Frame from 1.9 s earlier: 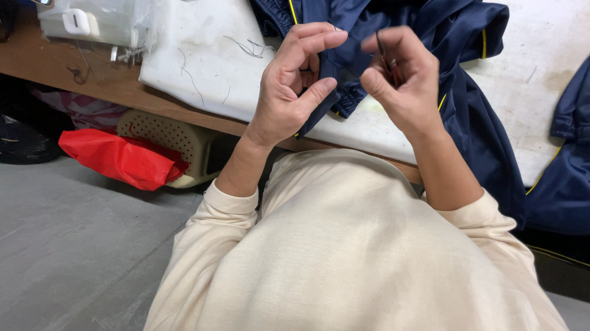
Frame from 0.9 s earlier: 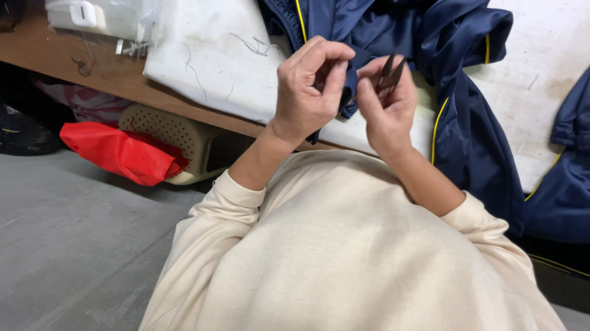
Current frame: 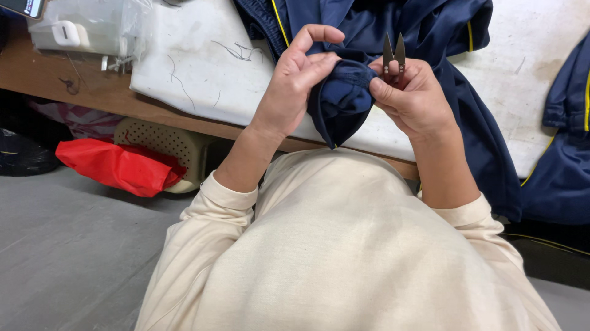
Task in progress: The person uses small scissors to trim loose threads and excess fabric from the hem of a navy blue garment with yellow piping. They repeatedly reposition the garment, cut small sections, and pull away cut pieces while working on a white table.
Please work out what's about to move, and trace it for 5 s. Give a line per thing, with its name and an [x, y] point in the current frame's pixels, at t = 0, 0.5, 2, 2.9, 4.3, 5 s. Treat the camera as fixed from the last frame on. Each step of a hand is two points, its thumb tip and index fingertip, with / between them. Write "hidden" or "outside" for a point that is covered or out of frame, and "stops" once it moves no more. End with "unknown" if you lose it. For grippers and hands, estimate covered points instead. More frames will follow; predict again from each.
small thread snips: [394, 63] [396, 86] [388, 92] [422, 63] [410, 73] [391, 81]
left hand: [334, 63]/[340, 40] [347, 67]/[353, 64] [348, 95]/[371, 65] [352, 77]/[366, 50] [353, 101]/[371, 61] [360, 75]/[363, 62]
right hand: [372, 81]/[371, 73] [351, 78]/[370, 83] [356, 78]/[370, 78] [433, 39]/[407, 60] [388, 85]/[390, 77] [377, 76]/[393, 77]

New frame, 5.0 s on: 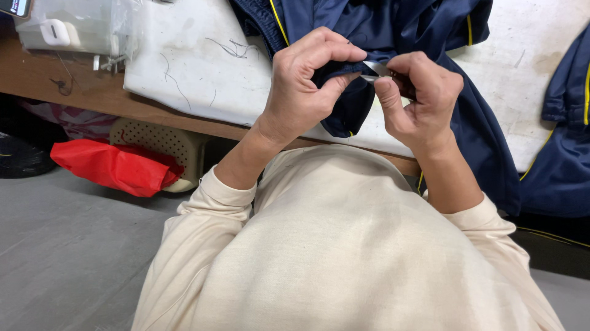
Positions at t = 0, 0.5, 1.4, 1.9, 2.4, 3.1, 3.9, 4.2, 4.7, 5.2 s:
small thread snips: [389, 77] [389, 76] [395, 62] [488, 12] [443, 39] [390, 70] [385, 71] [387, 68] [391, 79] [385, 68]
navy garment with yellow piping: [392, 32] [393, 33] [388, 35] [390, 40] [401, 33] [403, 31] [402, 30] [402, 30] [400, 32] [405, 34]
left hand: [358, 71]/[361, 59] [357, 73]/[362, 62] [346, 68]/[352, 43] [348, 98]/[352, 87] [340, 62]/[349, 26] [352, 75]/[356, 39] [348, 72]/[353, 34] [349, 71]/[354, 34] [345, 70]/[355, 45] [352, 62]/[349, 57]
right hand: [375, 73]/[391, 73] [367, 75]/[387, 79] [366, 63]/[378, 66] outside/[460, 20] [391, 81]/[405, 73] [377, 68]/[391, 71] [367, 68]/[387, 73] [370, 66]/[390, 72] [367, 71]/[369, 67] [359, 83]/[361, 76]

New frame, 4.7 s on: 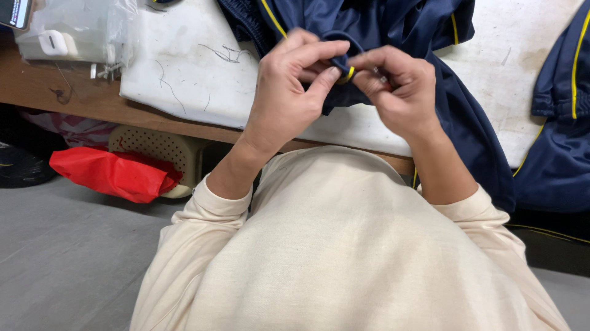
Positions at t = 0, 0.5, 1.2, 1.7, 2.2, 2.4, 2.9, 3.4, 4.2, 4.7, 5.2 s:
small thread snips: [381, 78] [376, 68] [393, 43] [383, 101] [353, 104] [352, 105] [347, 103] [353, 97] [357, 102] [366, 82] [385, 52]
navy garment with yellow piping: [387, 32] [392, 34] [377, 38] [389, 42] [388, 42] [387, 42] [387, 41] [388, 39] [387, 43] [394, 36] [373, 35]
left hand: [334, 71]/[343, 46] [342, 63]/[339, 57] [334, 85]/[342, 88] [335, 102]/[333, 109] [334, 99]/[313, 101] [330, 102]/[308, 102] [325, 99]/[305, 100] [333, 100]/[310, 92] [330, 97]/[311, 92] [337, 94]/[330, 76] [345, 78]/[345, 62]
right hand: [357, 71]/[359, 67] [350, 84]/[352, 77] [372, 53]/[371, 59] [379, 101]/[385, 100] [340, 106]/[355, 98] [339, 107]/[352, 101] [336, 106]/[350, 102] [339, 97]/[353, 95] [344, 99]/[355, 102] [332, 78]/[346, 81] [351, 60]/[364, 70]

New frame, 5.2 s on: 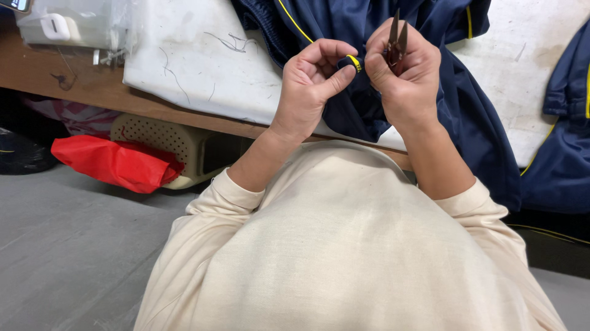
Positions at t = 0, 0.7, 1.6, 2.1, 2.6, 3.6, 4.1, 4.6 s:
small thread snips: [395, 44] [378, 51] [480, 64] [439, 140] [569, 50] [458, 30] [423, 68] [478, 41]
navy garment with yellow piping: [383, 28] [389, 28] [395, 44] [400, 21] [405, 16] [418, 6] outside [437, 34]
left hand: [354, 71]/[354, 55] [338, 64]/[354, 45] [270, 38]/outside [333, 30]/[350, 19] unknown
right hand: [361, 52]/[374, 63] [378, 51]/[379, 59] [461, 62]/[455, 70] [437, 132]/[447, 131] [547, 28]/[549, 37] [447, 33]/[447, 41] [418, 60]/[427, 48] [460, 25]/[461, 26]

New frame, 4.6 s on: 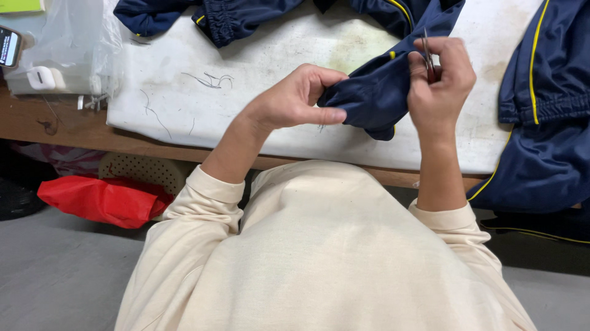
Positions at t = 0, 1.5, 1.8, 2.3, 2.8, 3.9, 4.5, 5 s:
small thread snips: [431, 63] [365, 94] [364, 94] [362, 96] [382, 86] [356, 96] [360, 78] [326, 150]
navy garment with yellow piping: [392, 60] [389, 63] [385, 62] [385, 64] [361, 72] [384, 64] [366, 72] [380, 65]
left hand: [343, 122]/[358, 104] [334, 102]/[338, 74] [334, 102]/[340, 74] [337, 102]/[344, 75] [336, 103]/[341, 73] [327, 72]/[320, 82] [304, 70]/[304, 82] [323, 92]/[335, 66]
right hand: [412, 50]/[414, 51] [357, 90]/[369, 98] [353, 90]/[371, 95] [355, 88]/[370, 96] [355, 75]/[365, 80] [342, 97]/[362, 97] [350, 84]/[356, 73] [339, 132]/[326, 124]

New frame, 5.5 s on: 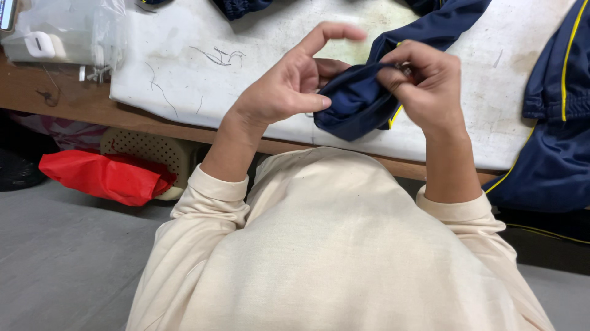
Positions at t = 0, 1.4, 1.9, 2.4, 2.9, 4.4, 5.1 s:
small thread snips: [406, 70] [385, 91] [401, 133] [402, 88] [402, 38] [358, 78] [367, 71]
navy garment with yellow piping: [401, 41] [419, 26] [403, 42] [399, 36] [407, 36] [394, 46] [389, 45]
left hand: [327, 104]/[353, 41] [330, 77]/[304, 33] [329, 89]/[337, 72] [342, 89]/[351, 56] [343, 86]/[354, 61] [333, 57]/[326, 64] [318, 50]/[316, 60]
right hand: [379, 68]/[383, 63] [353, 64]/[365, 63] [390, 97]/[398, 105] [364, 77]/[382, 61] [360, 62]/[369, 63] [351, 72]/[369, 79] [368, 62]/[379, 69]

